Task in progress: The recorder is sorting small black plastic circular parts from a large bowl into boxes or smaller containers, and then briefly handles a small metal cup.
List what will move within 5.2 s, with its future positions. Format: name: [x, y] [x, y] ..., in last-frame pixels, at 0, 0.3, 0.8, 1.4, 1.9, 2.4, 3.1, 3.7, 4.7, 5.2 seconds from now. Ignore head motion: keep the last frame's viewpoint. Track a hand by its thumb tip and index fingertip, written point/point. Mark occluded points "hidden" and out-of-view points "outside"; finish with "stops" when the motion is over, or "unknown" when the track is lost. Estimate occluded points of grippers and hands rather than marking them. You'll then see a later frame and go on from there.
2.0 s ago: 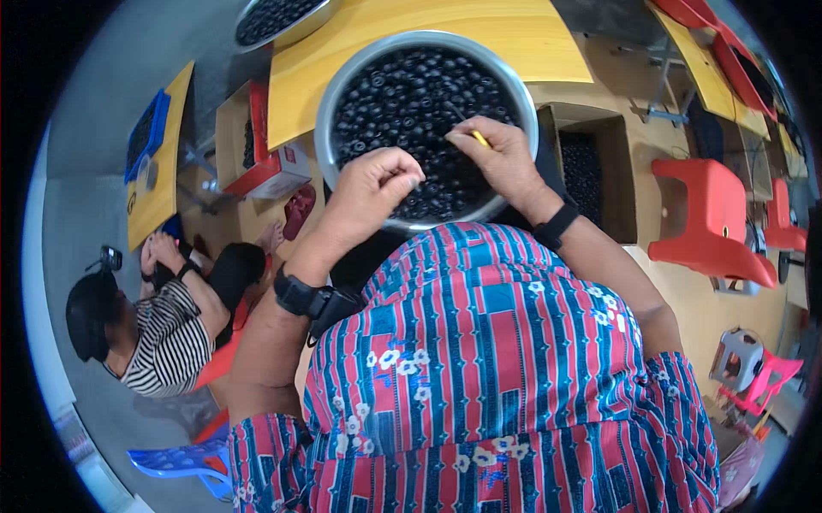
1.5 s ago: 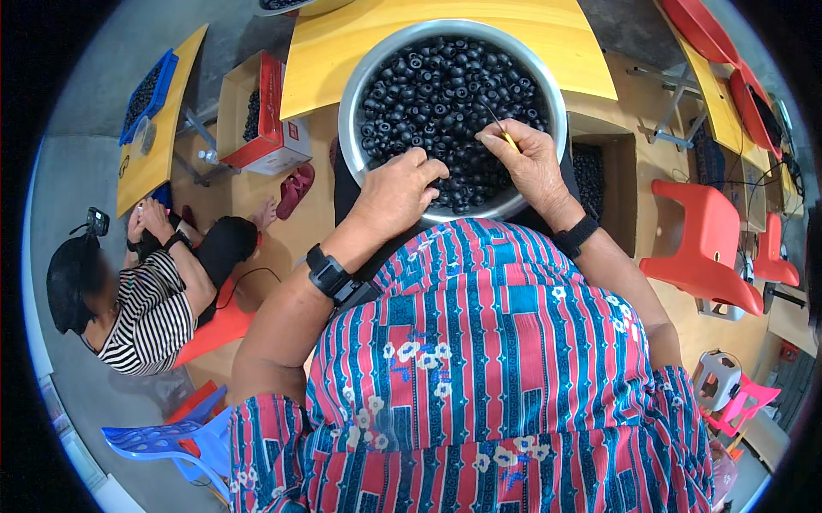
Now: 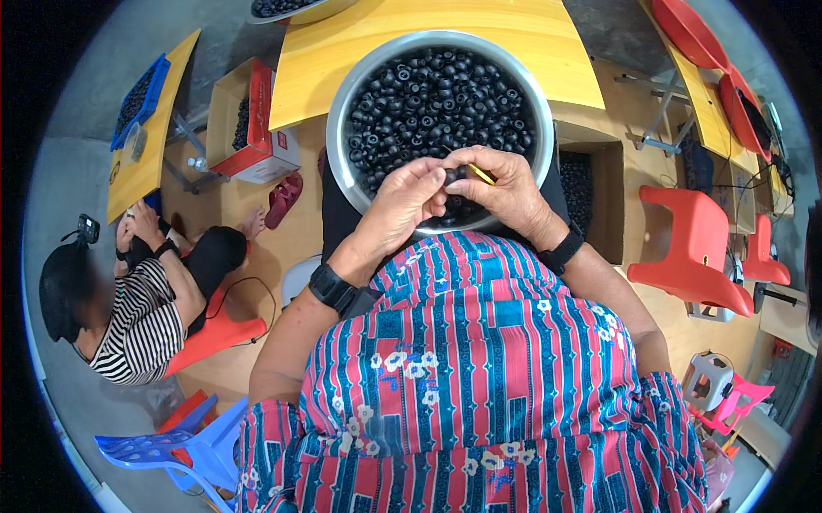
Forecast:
small yellow-handled knife: [477, 171] [479, 173] [448, 182] [447, 181] [451, 158] [475, 165] [454, 193] [496, 145] [489, 157] [466, 176]
small black plastic round part: [452, 176] [451, 178] [430, 174] [430, 173] [432, 175] [436, 173] [425, 165] [406, 183] hidden hidden
left hand: [438, 170]/[446, 168] [438, 172]/[454, 176] [419, 164]/[437, 171] [419, 166]/[438, 173] [423, 170]/[437, 174] [425, 167]/[440, 174] [413, 168]/[433, 164] [400, 159]/[420, 164] [437, 180]/[442, 171] [435, 176]/[448, 180]
right hand: [452, 190]/[445, 166] [453, 190]/[446, 165] [453, 187]/[460, 183] [450, 188]/[458, 182] [458, 171]/[466, 169] [454, 176]/[450, 155] [453, 198]/[426, 166] [473, 150]/[474, 126] [464, 164]/[461, 141] [447, 196]/[439, 168]

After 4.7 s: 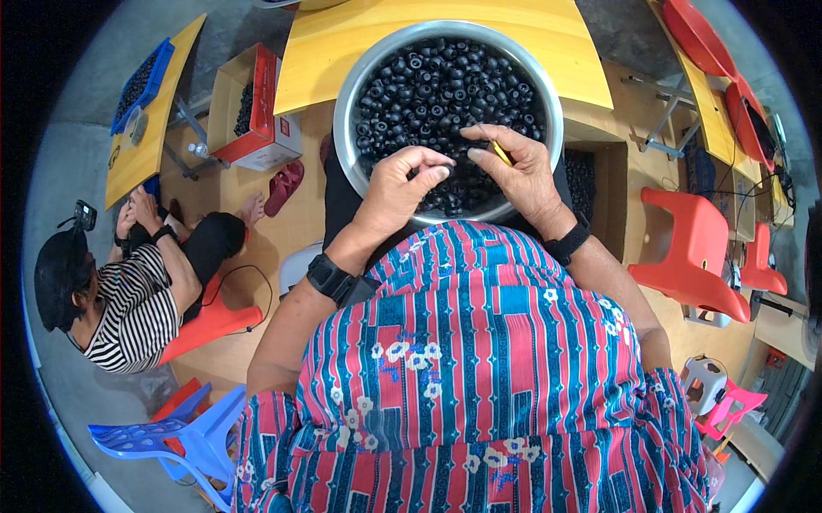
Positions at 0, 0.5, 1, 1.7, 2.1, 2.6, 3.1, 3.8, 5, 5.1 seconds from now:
small yellow-handled knife: [498, 150] [475, 168] [479, 159] [458, 175] [458, 173] [459, 146] [459, 172] [456, 171] [480, 128] [478, 127]
left hand: [445, 170]/[450, 162] [443, 166]/[455, 172] [437, 160]/[446, 163] [428, 159]/[444, 165] [430, 160]/[443, 166] [428, 159]/[445, 165] [424, 158]/[439, 161] unknown
right hand: [473, 156]/[470, 133] [455, 187]/[447, 159] [460, 173]/[454, 146] [457, 186]/[462, 174] [457, 183]/[463, 171] [465, 157]/[477, 161] [458, 183]/[466, 176] [457, 182]/[463, 172] [486, 136]/[482, 148] [484, 138]/[480, 149]

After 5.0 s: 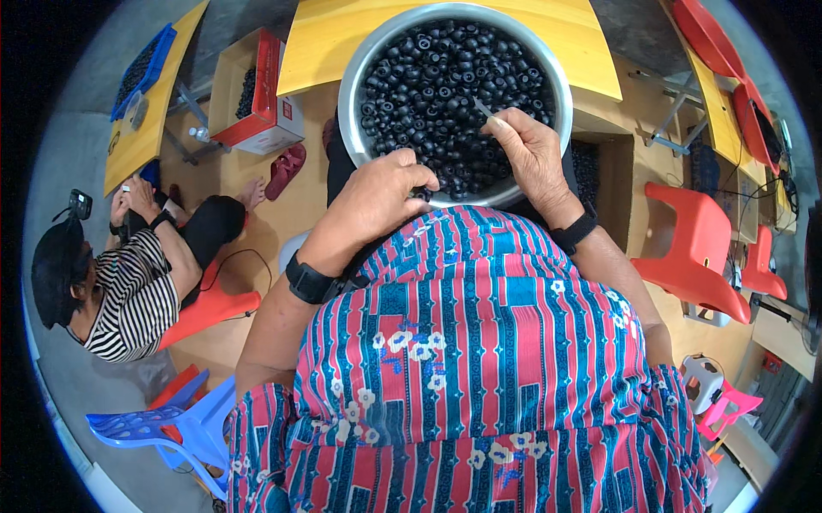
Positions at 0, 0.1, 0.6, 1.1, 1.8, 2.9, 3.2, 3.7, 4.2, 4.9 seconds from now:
small yellow-handled knife: [487, 113] [485, 112] [471, 120] [495, 145] [466, 142] [461, 153] [469, 126] [469, 161] [465, 165] [460, 154]
small black plastic round part: [421, 194] [419, 196] [441, 177] [464, 157] [443, 145] stops
left hand: [424, 205]/[431, 185] [417, 206]/[425, 187] [434, 168]/[432, 161] [450, 150]/[461, 161] [427, 137]/[445, 153] [434, 138]/[454, 154] [433, 137]/[446, 156] [422, 136]/[448, 143] [421, 135]/[445, 144] [424, 137]/[443, 153]
right hand: [493, 122]/[488, 133] [490, 123]/[486, 134] [477, 139]/[476, 132] [469, 149]/[467, 136] [476, 148]/[476, 147] [467, 157]/[474, 151] [479, 135]/[482, 138] [454, 180]/[447, 132] [457, 181]/[445, 137] [461, 165]/[460, 145]

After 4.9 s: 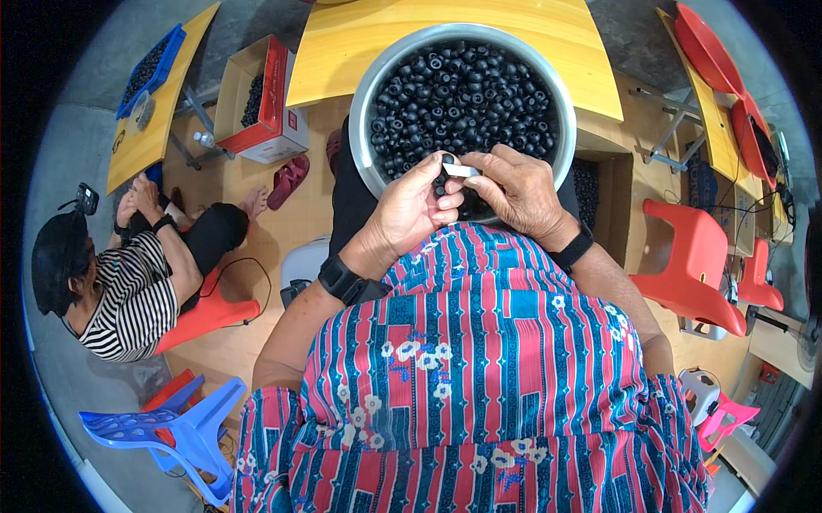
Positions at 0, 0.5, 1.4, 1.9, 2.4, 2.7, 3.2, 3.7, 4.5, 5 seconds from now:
small yellow-handled knife: [467, 172] [482, 142] [488, 133] [486, 135] [495, 169] [490, 168] [486, 171] [469, 179] [468, 178] [479, 142]
left hand: [433, 154]/[451, 170] [417, 149]/[441, 160] [420, 208]/[426, 193] [419, 208]/[420, 193] [441, 161]/[459, 163] [450, 157]/[470, 166] [451, 161]/[469, 174] [440, 164]/[454, 170] stops
right hand: [468, 183]/[468, 163] [488, 154]/[488, 145] [496, 146]/[493, 143] [494, 147]/[491, 146] [469, 185]/[471, 155] [469, 186]/[466, 158] [467, 182]/[462, 163] [469, 188]/[476, 177] [467, 188]/[478, 178] [485, 154]/[489, 159]

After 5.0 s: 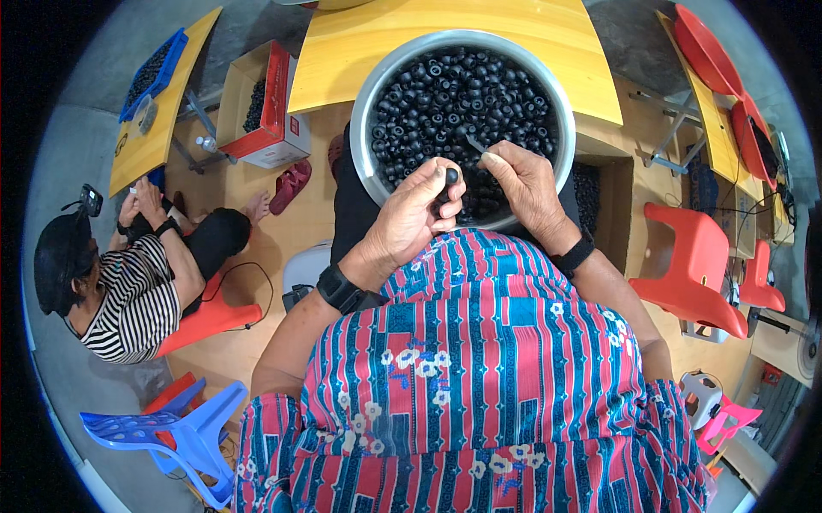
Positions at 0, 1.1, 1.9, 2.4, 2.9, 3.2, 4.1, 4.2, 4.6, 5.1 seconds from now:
small yellow-handled knife: [479, 147] [490, 138] [488, 143] [484, 150] [495, 177] [492, 179] [473, 184] [473, 183] [471, 181] [499, 155]
small black plastic round part: hidden hidden hidden hidden [467, 181] [470, 184] [455, 172] stops
left hand: [440, 168]/[454, 177] [426, 206]/[432, 196] [422, 205]/[424, 194] [423, 206]/[427, 197] [460, 181]/[467, 178] [457, 180]/[470, 183] [444, 172]/[457, 175] [444, 172]/[457, 174] [442, 168]/[458, 174] [441, 166]/[454, 176]
right hand: [485, 159]/[489, 164] [489, 158]/[488, 160] [490, 159]/[487, 160] [490, 161]/[486, 163] [469, 197]/[465, 167] [470, 197]/[467, 169] [472, 196]/[474, 183] [472, 195]/[475, 183] [473, 189]/[474, 175] [484, 165]/[482, 156]

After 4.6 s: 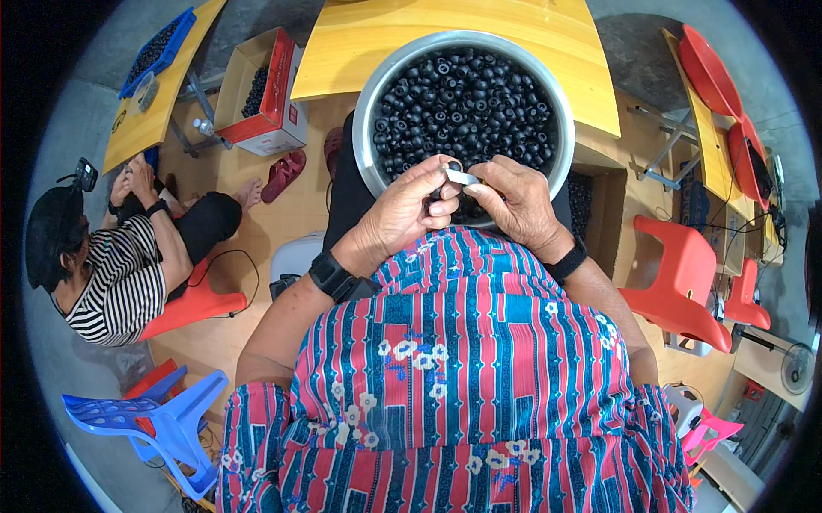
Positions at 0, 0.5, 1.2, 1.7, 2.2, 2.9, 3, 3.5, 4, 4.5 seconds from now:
small yellow-handled knife: [469, 180] [499, 157] [468, 188] [480, 176] [468, 180] [481, 148] [481, 147] [486, 145] [483, 145] [496, 167]
small black plastic round part: [453, 167] [453, 167] [448, 168] [454, 170] [453, 167] [427, 169] [424, 170] hidden hidden hidden
left hand: [442, 165]/[457, 172] [441, 163]/[453, 174] [436, 164]/[451, 165] [440, 163]/[451, 174] [438, 164]/[445, 173] [415, 152]/[435, 161] [411, 149]/[432, 158] [426, 205]/[432, 194] [420, 202]/[424, 193] [439, 167]/[448, 168]
right hand: [471, 188]/[472, 175] [483, 165]/[481, 156] [464, 199]/[451, 161] [467, 189]/[464, 157] [466, 191]/[474, 179] [487, 163]/[487, 163] [487, 162]/[488, 163] [489, 157]/[489, 159] [490, 158]/[488, 160] [473, 179]/[476, 161]

